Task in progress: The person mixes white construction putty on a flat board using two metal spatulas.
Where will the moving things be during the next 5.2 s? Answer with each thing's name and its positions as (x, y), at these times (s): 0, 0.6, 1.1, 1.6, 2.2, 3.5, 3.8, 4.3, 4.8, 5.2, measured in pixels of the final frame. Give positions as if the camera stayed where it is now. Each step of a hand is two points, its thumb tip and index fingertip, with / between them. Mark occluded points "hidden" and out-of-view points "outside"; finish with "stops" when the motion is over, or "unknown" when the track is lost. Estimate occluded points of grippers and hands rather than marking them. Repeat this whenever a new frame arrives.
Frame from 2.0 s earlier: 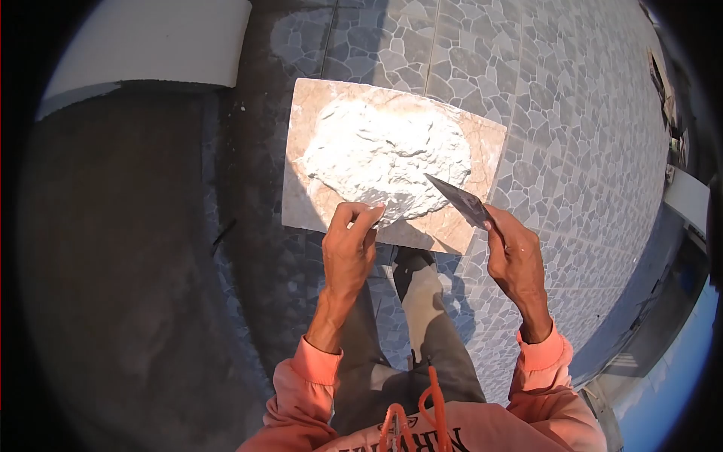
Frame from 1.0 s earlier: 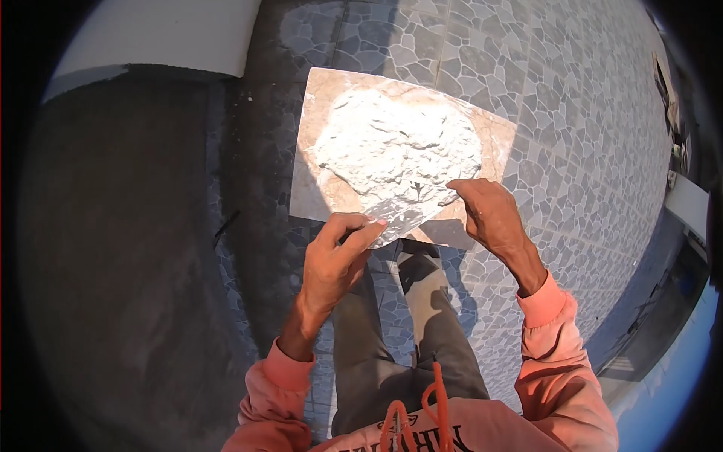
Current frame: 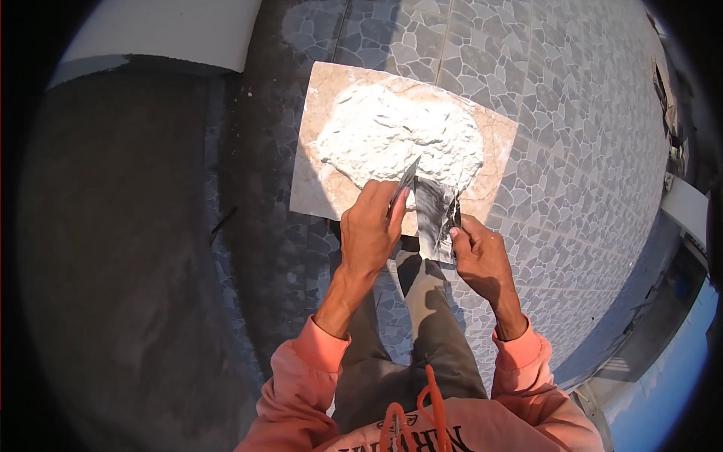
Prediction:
metal putty spatula: (403, 184) (391, 204) (409, 221) (427, 192) (399, 191) (319, 205) (320, 206) (321, 208) (363, 209) (433, 167)
metal putty spatula with dark grip: (436, 219) (457, 220) (444, 197) (438, 204) (499, 209) (479, 110) (476, 107) (467, 99) (455, 120) (454, 159)
left hand: (401, 198)/(397, 193) (383, 229)/(395, 219) (380, 241)/(399, 230) (423, 207)/(419, 200) (392, 200)/(387, 199) (296, 199)/(299, 194) (298, 198)/(301, 195) (298, 201)/(302, 198) (344, 197)/(339, 200) (429, 160)/(421, 158)
right hand: (459, 232)/(453, 227) (502, 252)/(481, 221) (475, 208)/(454, 188) (446, 215)/(440, 210) (514, 220)/(509, 213) (497, 103)/(498, 107) (495, 100)/(497, 103) (487, 94)/(486, 93) (469, 124)/(469, 122) (465, 163)/(460, 165)

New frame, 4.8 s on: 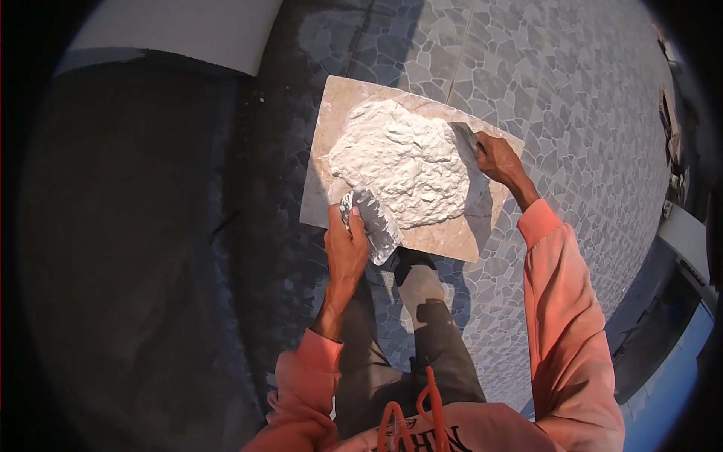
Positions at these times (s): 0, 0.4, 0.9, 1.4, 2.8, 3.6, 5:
metal putty spatula: (373, 224) (444, 189) (429, 188) (412, 230) (398, 232) (407, 253) (388, 235)
metal putty spatula with dark grip: (465, 144) (462, 182) (490, 213) (499, 227) (461, 229) (454, 249) (450, 279)
left hand: (355, 211)/(350, 213) (441, 182)/(433, 180) (424, 188)/(415, 184) (404, 237)/(415, 226) (380, 239)/(374, 226) (392, 221)/(391, 210) (383, 206)/(391, 205)
right hand: (478, 148)/(479, 146) (473, 187)/(467, 188) (503, 223)/(496, 223) (513, 244)/(510, 243) (481, 240)/(479, 243) (481, 273)/(467, 255) (468, 254)/(459, 260)

